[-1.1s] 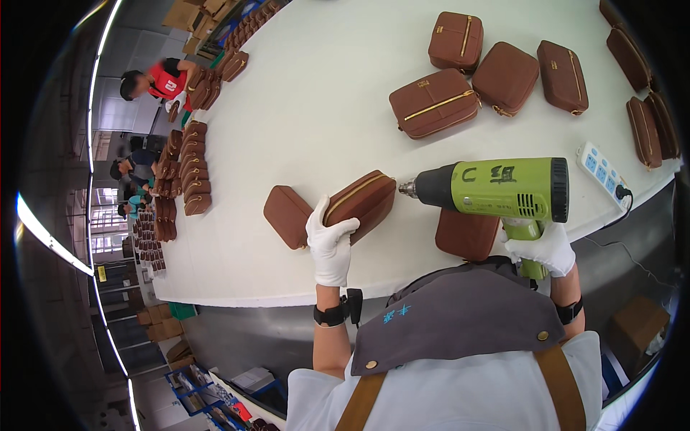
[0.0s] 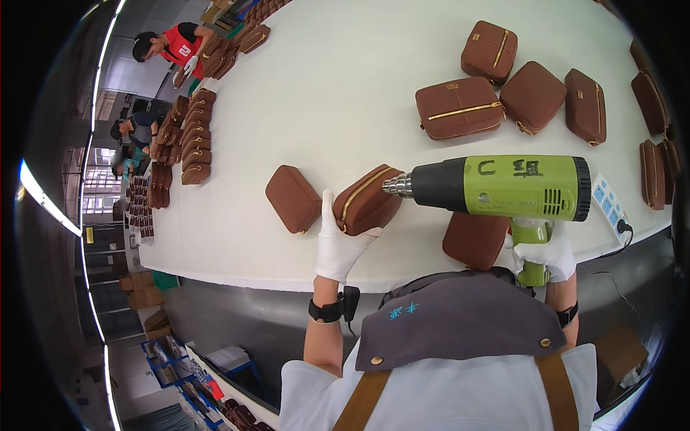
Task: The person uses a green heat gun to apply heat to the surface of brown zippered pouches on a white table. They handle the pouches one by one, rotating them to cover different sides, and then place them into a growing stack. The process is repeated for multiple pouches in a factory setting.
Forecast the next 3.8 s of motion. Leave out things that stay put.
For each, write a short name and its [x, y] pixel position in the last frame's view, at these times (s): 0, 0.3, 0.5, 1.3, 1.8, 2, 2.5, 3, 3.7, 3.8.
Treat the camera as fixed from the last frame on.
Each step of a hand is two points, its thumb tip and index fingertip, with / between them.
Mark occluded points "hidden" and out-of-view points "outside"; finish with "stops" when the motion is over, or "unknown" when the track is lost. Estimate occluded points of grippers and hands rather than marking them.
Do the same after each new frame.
left hand: [379, 231]/[328, 191] [391, 212]/[342, 168] [387, 221]/[349, 171] [365, 247]/[332, 210] [366, 247]/[332, 211] [363, 241]/[330, 204] [368, 234]/[334, 195] [374, 230]/[333, 193] [381, 224]/[329, 188] [381, 223]/[329, 188]
right hand: [514, 247]/[522, 200] [521, 257]/[526, 213] [532, 247]/[536, 207] [500, 282]/[499, 241] [516, 235]/[519, 202] [511, 240]/[515, 205] [516, 262]/[518, 223] [519, 258]/[520, 219] [518, 275]/[517, 238] [517, 275]/[516, 238]

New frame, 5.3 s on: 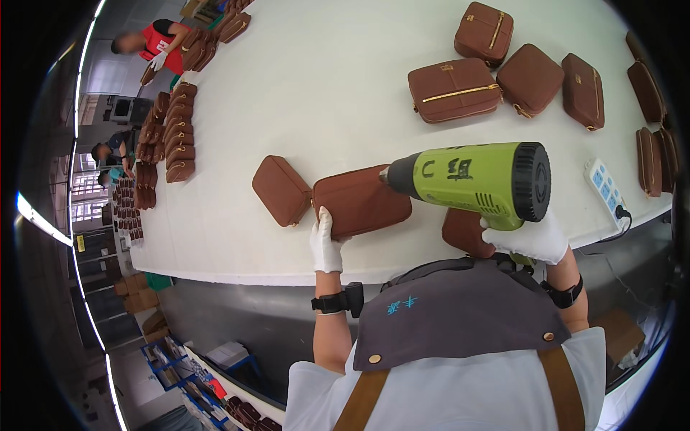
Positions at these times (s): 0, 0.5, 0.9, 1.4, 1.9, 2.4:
left hand: [322, 208]/[330, 206] [325, 224]/[341, 217] [336, 223]/[356, 219] [324, 214]/[343, 204] [347, 214]/[307, 204] [319, 186]/[333, 193]
right hand: [487, 240]/[488, 208] [515, 246]/[514, 206] [508, 231]/[508, 190] [497, 255]/[493, 218] [507, 232]/[507, 192] [555, 233]/[561, 198]

